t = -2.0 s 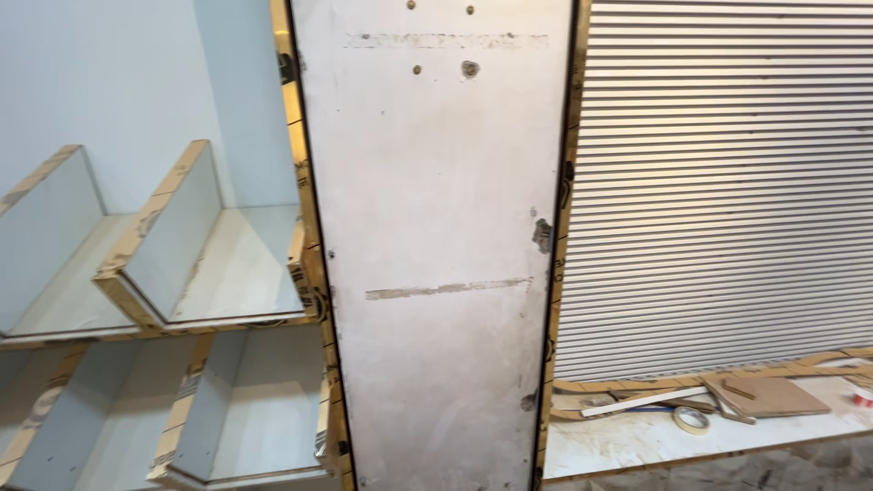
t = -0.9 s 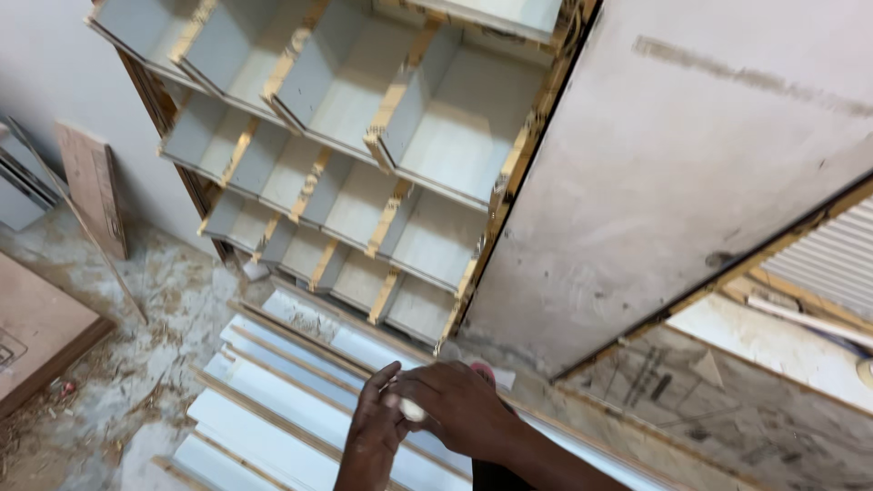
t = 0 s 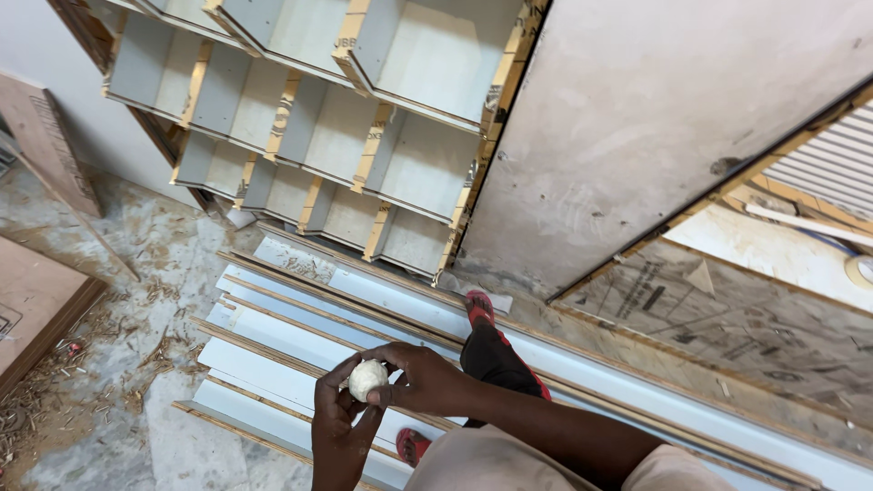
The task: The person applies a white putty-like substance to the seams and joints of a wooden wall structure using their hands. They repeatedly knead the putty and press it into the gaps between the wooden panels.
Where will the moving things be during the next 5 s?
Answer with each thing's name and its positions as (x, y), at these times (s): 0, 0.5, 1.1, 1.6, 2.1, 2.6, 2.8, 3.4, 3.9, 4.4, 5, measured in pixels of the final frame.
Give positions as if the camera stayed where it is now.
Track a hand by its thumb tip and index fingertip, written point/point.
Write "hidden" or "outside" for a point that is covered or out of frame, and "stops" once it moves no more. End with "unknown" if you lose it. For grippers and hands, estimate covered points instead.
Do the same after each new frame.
white putty-like ball of wadded tape: (367, 381) (400, 383) (364, 372) (409, 359) (446, 247) hidden hidden hidden hidden hidden hidden
left hand: (380, 396)/(355, 363) (418, 400)/(394, 350) (385, 370)/(366, 348) (428, 360)/(419, 342) (459, 253)/(449, 230) (460, 193)/(442, 182) (463, 191)/(450, 185) (455, 194)/(441, 187) stops
right hand: (372, 400)/(363, 358) (406, 388)/(402, 344) (477, 324)/(475, 306) (498, 323)/(494, 311) (485, 250)/(486, 236) (467, 227)/(467, 224) (452, 227)/(453, 225) (464, 229)/(463, 229) (453, 228)/(455, 229) (441, 229)/(438, 230) (448, 207)/(447, 208)

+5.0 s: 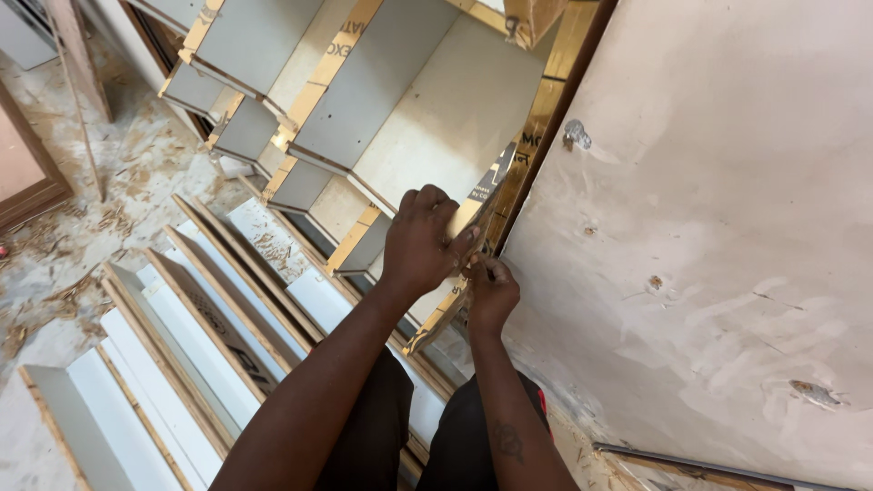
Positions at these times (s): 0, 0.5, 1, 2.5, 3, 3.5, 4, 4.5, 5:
white putty-like ball of wadded tape: hidden hidden hidden (458, 292) (488, 302) (502, 302) (501, 306) (504, 302) (499, 290)
strip of masking tape: hidden hidden hidden (487, 278) (507, 276) (509, 283) (512, 289) (518, 288) hidden
left hand: (474, 232)/(453, 218) (477, 226)/(459, 211) (495, 222)/(476, 210) (447, 274)/(455, 274) (487, 295)/(483, 266) (505, 309)/(504, 259) (511, 314)/(509, 286) (511, 301)/(508, 286) (492, 281)/(499, 281)
right hand: (476, 257)/(475, 257) (482, 254)/(482, 255) (496, 252)/(493, 254) (498, 279)/(492, 285) (517, 278)/(521, 278) (528, 293)/(522, 277) (528, 294)/(521, 278) (541, 299)/(534, 287) (520, 301)/(515, 288)

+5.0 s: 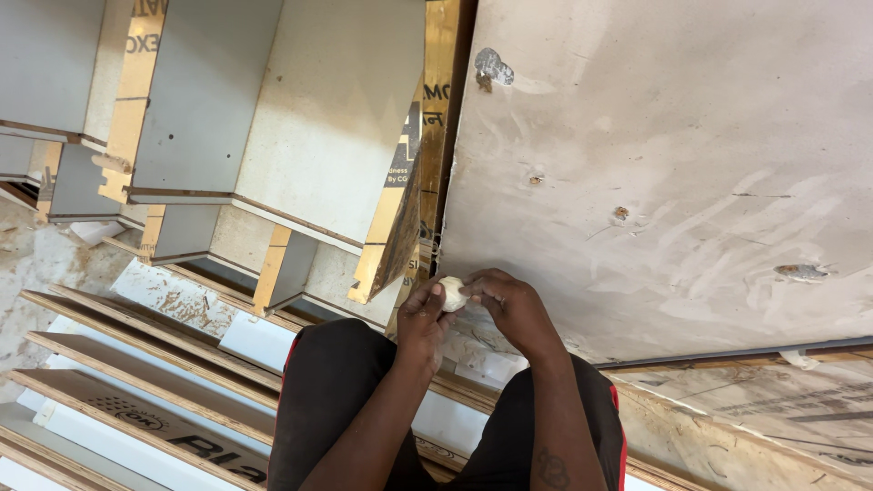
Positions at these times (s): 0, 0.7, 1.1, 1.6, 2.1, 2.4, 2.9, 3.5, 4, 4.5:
white putty-like ball of wadded tape: (450, 293) (449, 302) (459, 284) (455, 268) (460, 269) (459, 268) (455, 267) (455, 271) (462, 271) (446, 296)
left hand: (439, 284)/(447, 277) (435, 285)/(437, 284) (399, 271)/(400, 262) (407, 227)/(419, 223) (412, 226)/(418, 220) (413, 234)/(415, 226) (408, 261)/(402, 249) (410, 275)/(402, 262) (434, 293)/(423, 291) (436, 304)/(430, 292)
right hand: (477, 300)/(466, 288) (441, 311)/(437, 283) (444, 296)/(458, 264) (440, 285)/(453, 250) (444, 287)/(458, 253) (444, 286)/(457, 252) (439, 284)/(453, 249) (440, 289)/(452, 255) (463, 269)/(462, 251) (462, 288)/(446, 277)

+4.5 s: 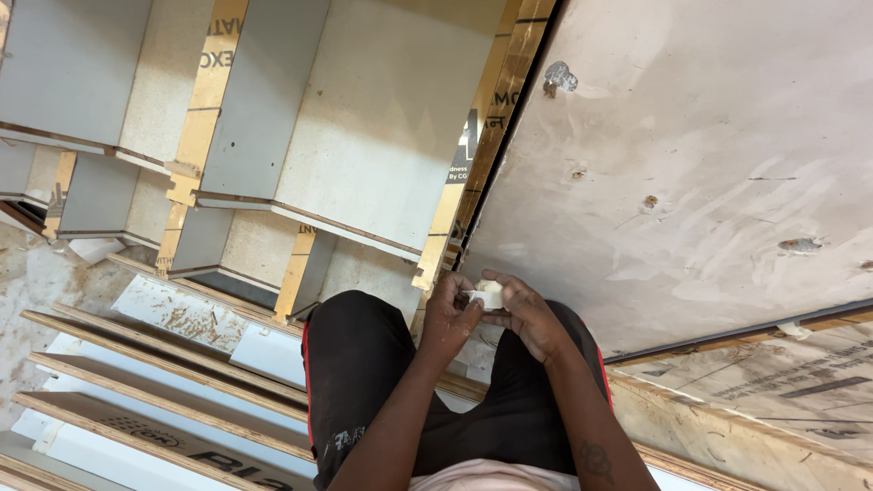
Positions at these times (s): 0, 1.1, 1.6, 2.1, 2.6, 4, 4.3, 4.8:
white putty-like ball of wadded tape: (490, 295) (480, 314) (476, 313) (509, 301) (512, 312) (494, 316) (499, 312) (509, 311)
left hand: (481, 303)/(473, 292) (467, 281)/(482, 290) (458, 284)/(474, 287) (438, 257)/(440, 252) (446, 239)/(448, 234) (446, 272)/(441, 265) (468, 285)/(464, 284) (469, 292)/(468, 275)
right hand: (507, 285)/(485, 276) (485, 327)/(491, 301) (462, 323)/(472, 288) (502, 304)/(513, 279) (504, 318)/(511, 290) (484, 323)/(491, 296) (491, 315)/(495, 295) (503, 309)/(504, 292)

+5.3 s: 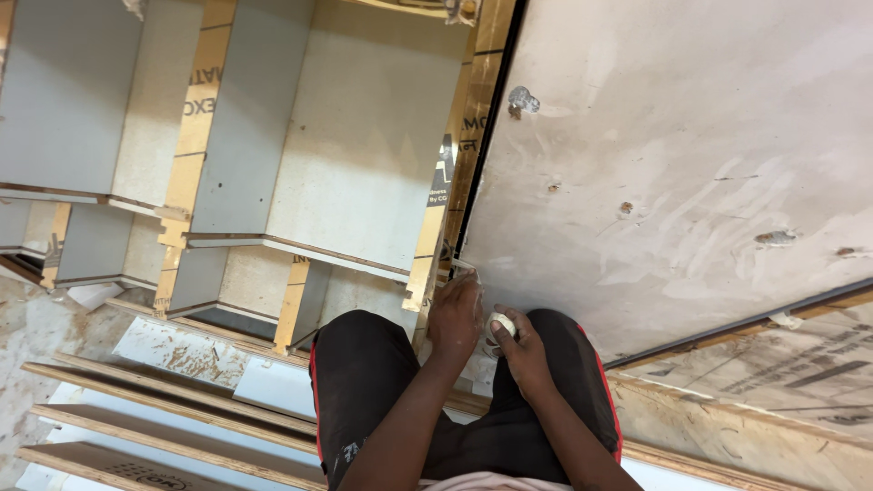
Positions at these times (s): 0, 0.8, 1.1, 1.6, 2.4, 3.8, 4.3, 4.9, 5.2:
strip of masking tape: (464, 269) (465, 274) (467, 277) (504, 310) (478, 308) hidden hidden hidden hidden
left hand: (477, 293)/(477, 288) (475, 294)/(467, 277) (474, 297)/(467, 276) (510, 336)/(501, 316) (492, 320)/(477, 304) (479, 307)/(481, 314) (482, 307)/(474, 303) (499, 317)/(491, 308) (473, 300)/(471, 303)
right hand: (494, 323)/(494, 309) (496, 322)/(495, 310) (495, 323)/(494, 311) (505, 324)/(503, 310) (503, 321)/(496, 301) (511, 327)/(501, 310) (516, 321)/(507, 315) (494, 326)/(502, 310) (493, 329)/(491, 319)

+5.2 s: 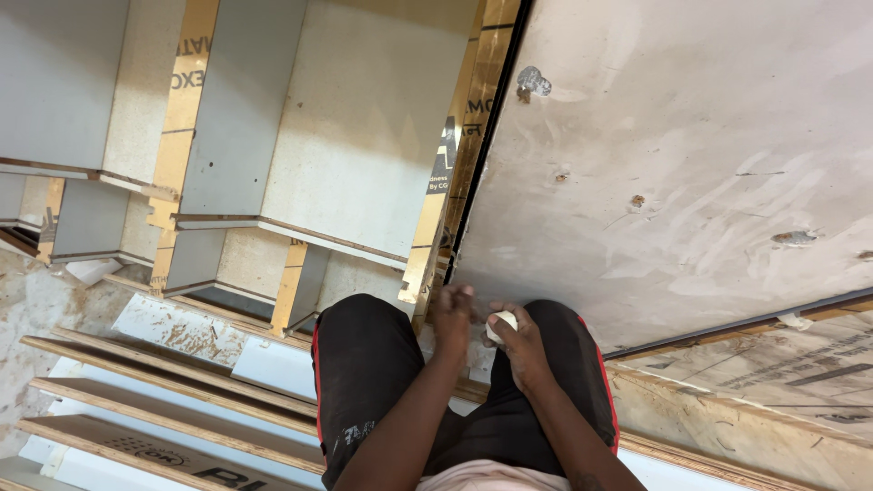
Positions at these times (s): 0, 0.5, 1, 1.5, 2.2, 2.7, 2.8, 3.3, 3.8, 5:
white putty-like ball of wadded tape: (501, 326) (496, 327) (496, 325) (491, 326) (496, 325) (493, 326) (494, 326) (497, 319) (501, 300) (501, 302)
strip of masking tape: hidden hidden hidden hidden hidden hidden hidden (432, 282) (467, 295) (473, 291)
left hand: (472, 287)/(471, 289) (449, 264)/(457, 269) (448, 278)/(451, 288) (410, 288)/(408, 280) (424, 274)/(415, 265) (417, 256)/(411, 248) (417, 256)/(410, 247) (422, 284)/(412, 279) (453, 287)/(463, 286) (463, 286)/(475, 282)
right hand: (492, 316)/(491, 306) (483, 320)/(486, 312) (482, 320)/(485, 311) (483, 315)/(483, 306) (490, 311)/(487, 308) (488, 313)/(484, 309) (489, 312)/(484, 309) (510, 302)/(495, 298) stops

